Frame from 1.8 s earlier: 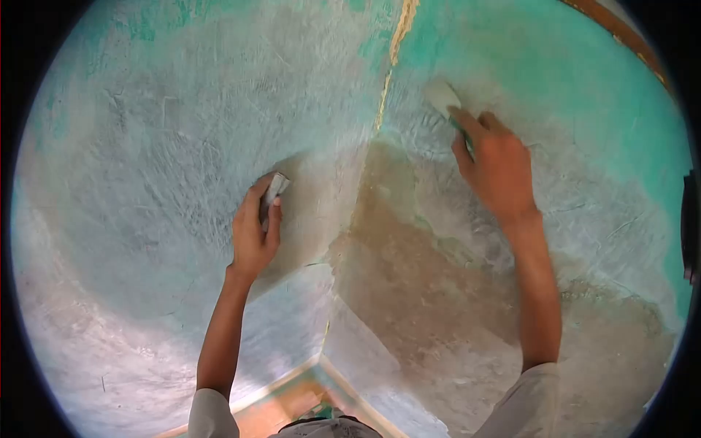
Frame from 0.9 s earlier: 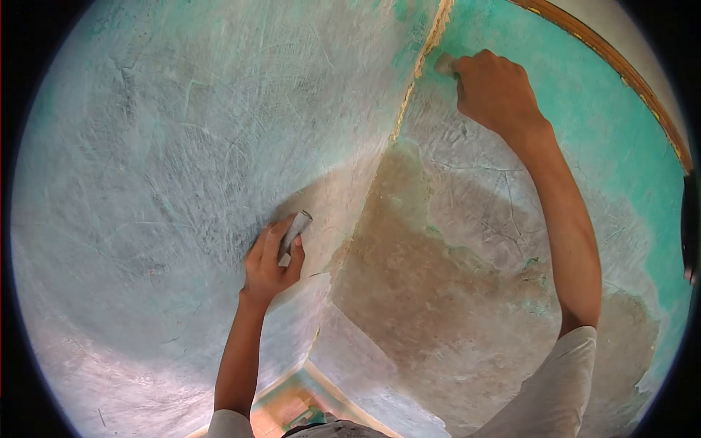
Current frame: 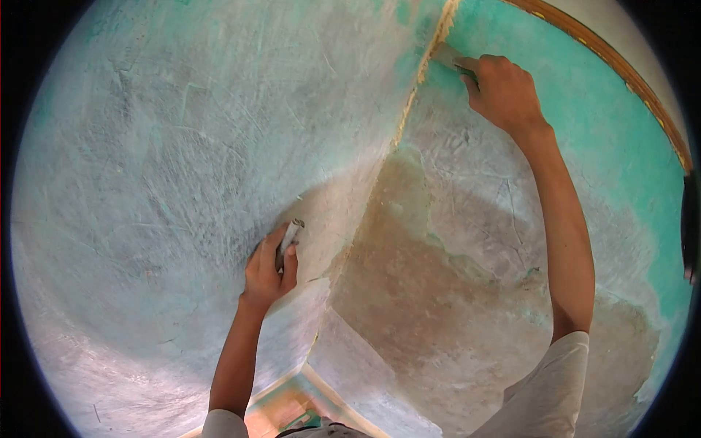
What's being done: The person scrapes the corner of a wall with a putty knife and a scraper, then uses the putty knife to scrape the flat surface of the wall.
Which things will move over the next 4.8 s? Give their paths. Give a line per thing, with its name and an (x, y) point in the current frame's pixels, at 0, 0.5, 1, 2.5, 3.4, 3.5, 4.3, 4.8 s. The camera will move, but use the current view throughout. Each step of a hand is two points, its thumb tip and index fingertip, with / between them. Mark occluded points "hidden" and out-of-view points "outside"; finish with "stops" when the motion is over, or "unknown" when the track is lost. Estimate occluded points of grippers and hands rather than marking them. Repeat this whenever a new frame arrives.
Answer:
green-handled putty knife: (457, 64) (466, 80) (450, 83) (434, 110) stops
small gray scraper: (288, 241) (290, 241) (288, 236) (303, 211) stops
left hand: (289, 250)/(284, 230) (292, 245)/(287, 224) (289, 240)/(288, 219) (302, 214)/(303, 191) stops
right hand: (474, 81)/(465, 67) (464, 93)/(467, 71) (448, 86)/(445, 77) (432, 121)/(434, 105) stops

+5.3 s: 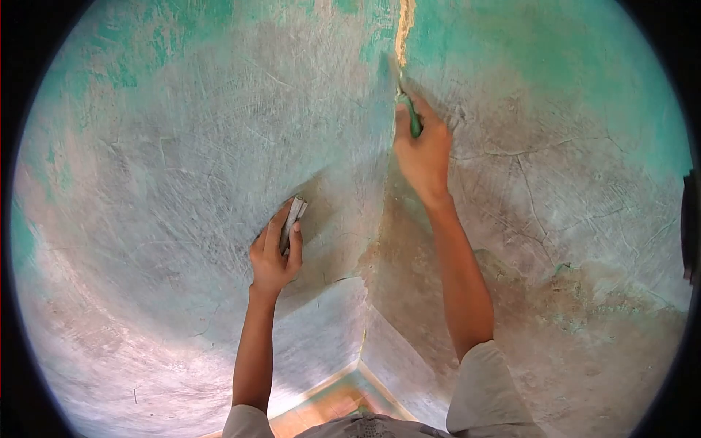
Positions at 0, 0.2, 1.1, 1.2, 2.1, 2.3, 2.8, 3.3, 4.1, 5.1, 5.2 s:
green-handled putty knife: (404, 95) (405, 96) (406, 96) (393, 112) (412, 72) (399, 97) (410, 78) (401, 88) (413, 72) (414, 75) (403, 84)
small gray scraper: (292, 221) (290, 221) (286, 221) (285, 221) (285, 219) (278, 229) (260, 253) (255, 260) (263, 260) (281, 244) (280, 245)
left hand: (290, 220)/(288, 201) (289, 222)/(287, 203) (287, 223)/(283, 204) (286, 222)/(284, 204) (285, 221)/(282, 202) (278, 232)/(276, 211) (261, 255)/(256, 236) (257, 262)/(251, 243) (263, 260)/(259, 241) (283, 248)/(277, 228) (283, 249)/(277, 229)
right hand: (403, 108)/(406, 91) (404, 111)/(407, 96) (403, 112)/(406, 100) (391, 118)/(397, 100) (407, 85)/(411, 74) (401, 105)/(404, 91) (405, 89)/(410, 76) (397, 96)/(406, 83) (403, 80)/(411, 70) (404, 85)/(412, 75) (400, 91)/(408, 80)

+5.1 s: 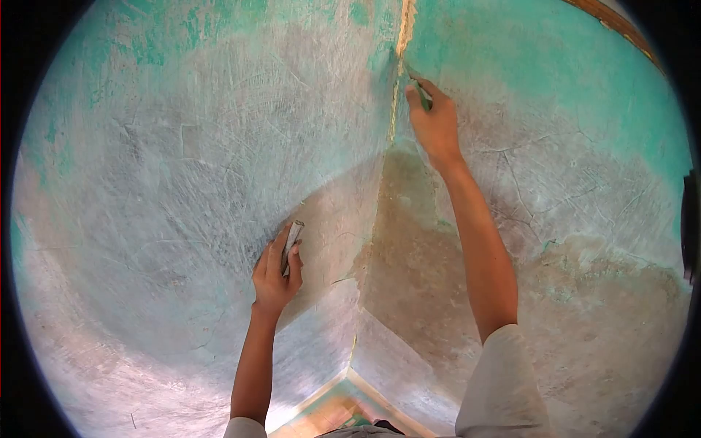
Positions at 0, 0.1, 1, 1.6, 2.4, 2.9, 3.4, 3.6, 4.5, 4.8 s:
green-handled putty knife: (415, 83) (406, 91) (410, 90) (408, 94) (417, 69) (415, 83) (413, 91) (415, 77) stops
right hand: (408, 91)/(411, 84) (405, 97)/(409, 88) (407, 91)/(411, 79) (403, 97)/(410, 88) (410, 76)/(415, 70) (408, 85)/(411, 77) (406, 100)/(407, 87) (408, 87)/(409, 76) (414, 87)/(414, 75) (414, 90)/(414, 79)

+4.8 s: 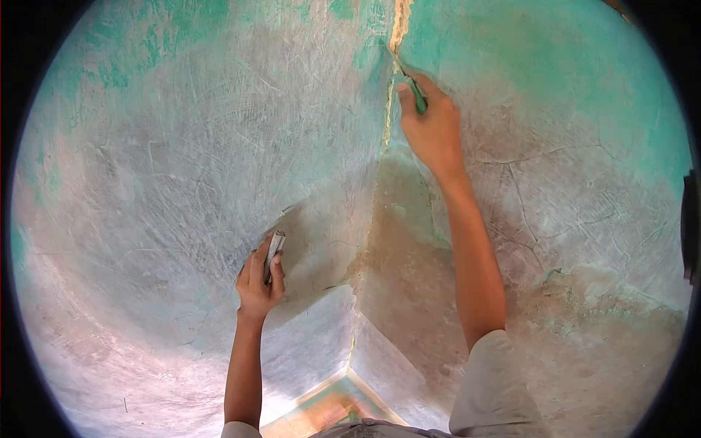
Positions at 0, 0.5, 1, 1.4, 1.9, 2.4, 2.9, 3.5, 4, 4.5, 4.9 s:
green-handled putty knife: (409, 79) (397, 90) (408, 80) (406, 85) (402, 84) (412, 64) (407, 76) (403, 82) (405, 81) (400, 116) (411, 79)
right hand: (404, 90)/(406, 78) (397, 94)/(402, 78) (402, 89)/(406, 77) (401, 86)/(406, 72) (397, 92)/(402, 80) (406, 73)/(408, 64) (400, 78)/(405, 68) (396, 81)/(404, 68) (400, 89)/(405, 75) (398, 131)/(408, 109) (407, 94)/(413, 73)

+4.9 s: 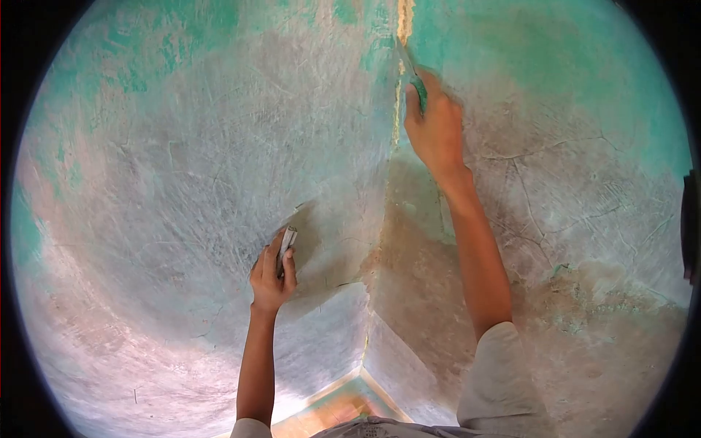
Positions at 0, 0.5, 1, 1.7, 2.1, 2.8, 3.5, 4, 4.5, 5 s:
green-handled putty knife: (415, 79) (413, 78) (412, 79) (411, 77) (407, 79) (407, 69) (401, 78) (405, 71) (409, 65) (406, 65)
right hand: (412, 94)/(417, 73) (414, 91)/(415, 75) (413, 92)/(414, 74) (409, 88)/(412, 73) (410, 87)/(411, 71) (403, 81)/(407, 67) (399, 87)/(405, 73) (399, 79)/(406, 67) stops

